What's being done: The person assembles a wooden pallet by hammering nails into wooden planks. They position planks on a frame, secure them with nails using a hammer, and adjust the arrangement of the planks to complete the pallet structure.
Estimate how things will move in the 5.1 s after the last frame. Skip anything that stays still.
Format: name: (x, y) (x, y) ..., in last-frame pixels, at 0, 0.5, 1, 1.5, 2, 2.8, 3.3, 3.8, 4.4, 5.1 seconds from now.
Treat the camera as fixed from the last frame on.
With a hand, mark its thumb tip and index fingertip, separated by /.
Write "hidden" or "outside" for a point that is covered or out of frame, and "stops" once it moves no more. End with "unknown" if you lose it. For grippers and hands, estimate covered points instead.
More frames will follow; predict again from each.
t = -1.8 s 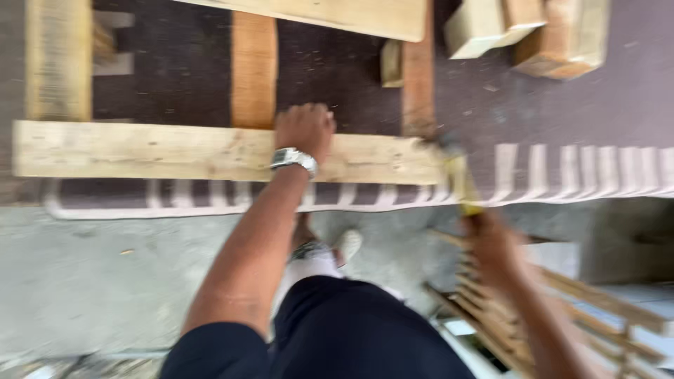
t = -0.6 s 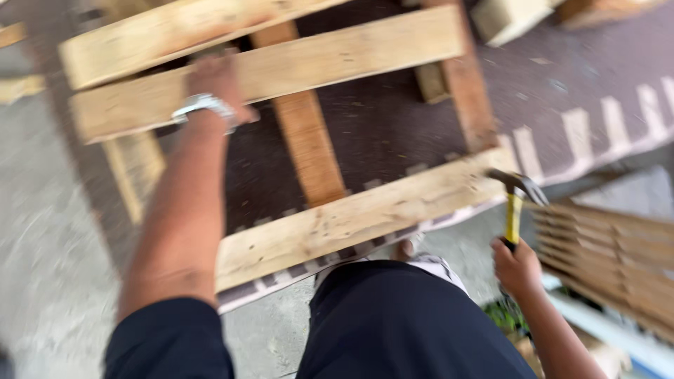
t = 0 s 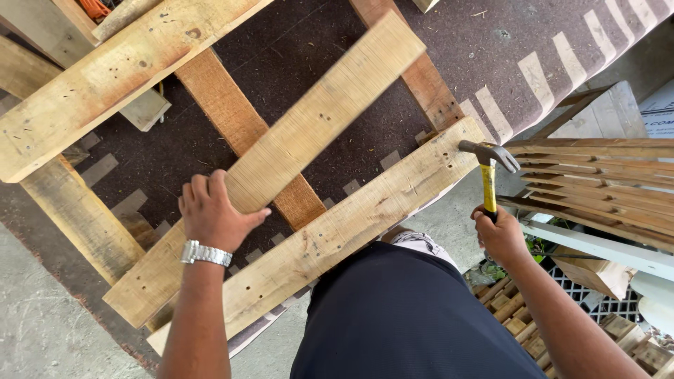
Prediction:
claw hammer with yellow and black handle: (489, 185) (500, 168) (464, 80) (429, 132) hidden hidden hidden hidden hidden hidden
wide tan wooden plank: (276, 163) (274, 184) (260, 183) (208, 233) (193, 245) (219, 266) (23, 200) outside stops
yellowish wooden plank with nail holes: (23, 68) (23, 68) (23, 68) (23, 68) (23, 68) (23, 68) (23, 68) (23, 68) (23, 68) outside
left hand: (265, 212)/(221, 175) (276, 227)/(238, 189) (200, 233)/(166, 227) (134, 310)/(114, 317) (130, 266)/(142, 270) (153, 262)/(160, 255) outside outside outside outside
right hand: (477, 215)/(474, 218) (494, 202)/(496, 207) (459, 110)/(459, 89) (231, 231)/(208, 210) (223, 306)/(191, 278) (247, 241)/(220, 207) unknown

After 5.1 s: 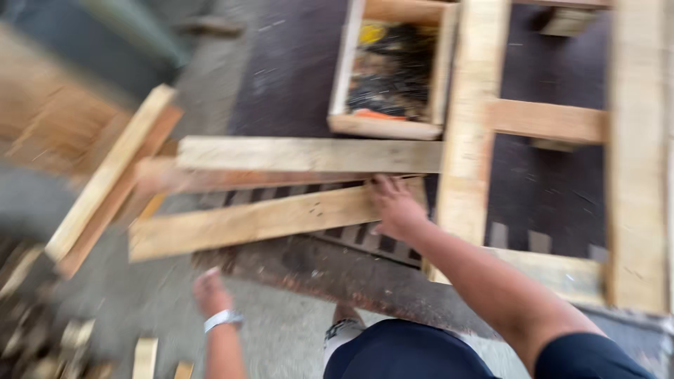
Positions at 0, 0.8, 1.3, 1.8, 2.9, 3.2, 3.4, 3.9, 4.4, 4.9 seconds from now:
yellowish wooden plank with nail holes: (274, 218) (282, 115) (538, 119) (528, 113) (529, 124) stops
reddish-tan wooden plank: (263, 179) (263, 179) (263, 179) (299, 189) (302, 199) (391, 144) (432, 141) (574, 126) (568, 135) (571, 136)
narrow pale wooden plank: (311, 155) (311, 155) (323, 162) (316, 173) (327, 171) (390, 114) (436, 101) (384, 73) (377, 70) (382, 68)
left hand: (214, 266)/(211, 269) (231, 187)/(205, 168) (293, 186)/(288, 141) (287, 195)/(281, 156) (218, 253)/(238, 230) (355, 183)/(349, 158) (443, 126)/(430, 120) (392, 129)/(349, 123) (375, 127)/(336, 116) (464, 187)/(454, 163)
right hand: (373, 231)/(369, 184) (396, 268)/(428, 211) (505, 219)/(567, 213) (498, 219)/(549, 220) (302, 303)/(303, 256) (307, 277)/(333, 194) (380, 217)/(427, 166) (540, 179)/(579, 152) (541, 186)/(576, 157) (537, 195)/(577, 161)

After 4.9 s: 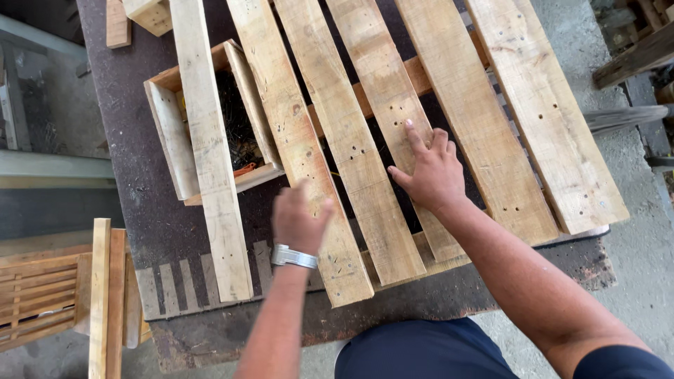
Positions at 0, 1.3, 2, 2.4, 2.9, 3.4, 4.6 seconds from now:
wide tan wooden plank: (463, 100) (454, 78) (468, 83) (476, 85) (480, 78) (477, 75) (479, 88)
reddish-tan wooden plank: (392, 100) (393, 103) (398, 104) (388, 91) (388, 91) (388, 91) (400, 83)
left hand: (327, 199)/(307, 183) (418, 176)/(388, 173) (426, 171)/(390, 166) (442, 96)/(413, 81) (457, 50)/(418, 47) (451, 54)/(420, 50) (399, 82)/(373, 87)
right hand: (393, 172)/(410, 120) (452, 142)/(458, 113) (458, 137)/(464, 107) (476, 184)/(501, 132) (474, 183)/(496, 136) (479, 184)/(504, 138) (429, 224)/(438, 173)

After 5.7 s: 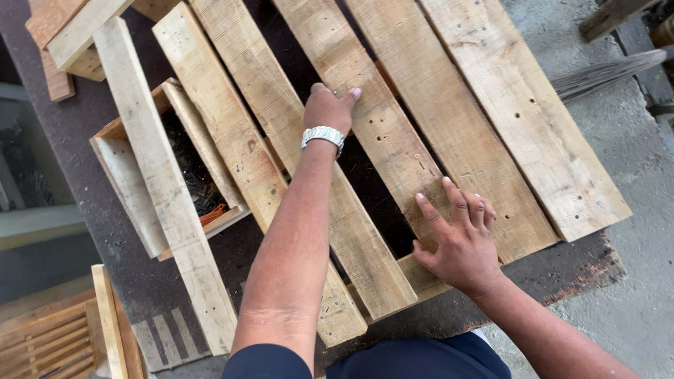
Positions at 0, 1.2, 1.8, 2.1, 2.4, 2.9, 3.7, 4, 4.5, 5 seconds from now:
yellowish wooden plank with nail holes: (290, 132) (290, 132) (301, 141) (304, 141) (312, 137) (313, 132) (326, 134) (318, 123) stops
narrow pale wooden plank: (160, 174) (160, 174) (160, 174) (160, 174) (160, 174) (160, 174) (160, 174) (160, 174) (175, 181) (179, 193)
left hand: (359, 89)/(335, 98) (360, 88)/(339, 96) (300, 172)/(274, 173) (334, 183)/(298, 185) (346, 173)/(306, 170) (351, 169)/(315, 167) (343, 159)/(310, 152) (211, 240)/(193, 238) (227, 279)/(233, 274) (235, 277)/(244, 266)
right hand: (417, 244)/(420, 198) (420, 240)/(423, 196) (358, 259)/(360, 198) (351, 265)/(362, 190) (357, 263)/(371, 187) (366, 263)/(358, 216) (376, 256)/(364, 214) (376, 253)/(364, 213) (373, 246)/(361, 210) (378, 238)/(367, 202)

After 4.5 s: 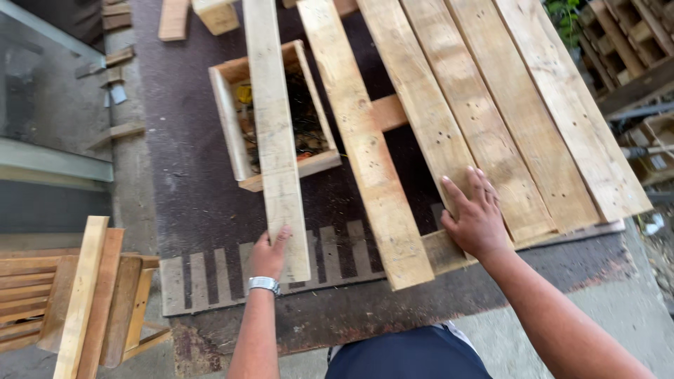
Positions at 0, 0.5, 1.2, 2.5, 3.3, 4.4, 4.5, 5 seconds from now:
yellowish wooden plank with nail holes: (430, 105) (430, 105) (430, 105) (411, 107) (404, 113) stops
narrow pale wooden plank: (274, 126) (277, 136) (209, 203) (210, 194) (213, 196) stops
left hand: (287, 228)/(283, 232) (293, 229)/(295, 227) (236, 287)/(233, 293) (248, 283)/(217, 278) (248, 286)/(213, 283) (346, 251)/(353, 244) (401, 220)/(396, 212) (453, 170)/(388, 155)
right hand: (445, 212)/(444, 177) (445, 210)/(446, 175) (449, 211)/(454, 178) (427, 202)/(435, 161) (418, 205)/(420, 178) (481, 210)/(495, 170) (478, 211)/(491, 169) (480, 214)/(483, 171)

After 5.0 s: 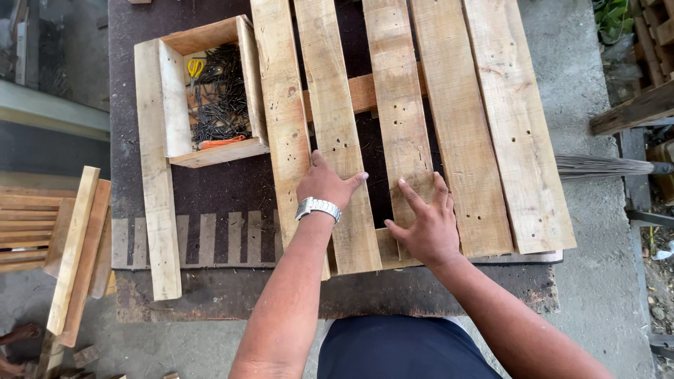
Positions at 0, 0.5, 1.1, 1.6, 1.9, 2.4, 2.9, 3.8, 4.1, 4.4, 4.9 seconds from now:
wide tan wooden plank: (455, 100) (455, 100) (455, 100) (457, 91) (450, 89) (443, 87) (451, 88) (458, 153) stops
reddish-tan wooden plank: (400, 105) (388, 107) stops
left hand: (368, 176)/(309, 151) (368, 177)/(310, 152) (367, 179)/(311, 151) (434, 141)/(416, 128) (447, 130)/(437, 143) (433, 135)/(423, 147) (427, 160)/(405, 140) (405, 277)/(396, 220) (406, 277)/(399, 223) (405, 274)/(404, 227) (404, 270)/(396, 236)
right hand: (390, 225)/(399, 181) (386, 231)/(394, 187) (380, 231)/(391, 188) (444, 210)/(473, 157) (446, 209)/(463, 162) (438, 211)/(451, 166) (437, 208)/(450, 169) (486, 269)/(479, 214) (485, 265)/(473, 219) (480, 269)/(473, 215) (409, 273)/(393, 218)

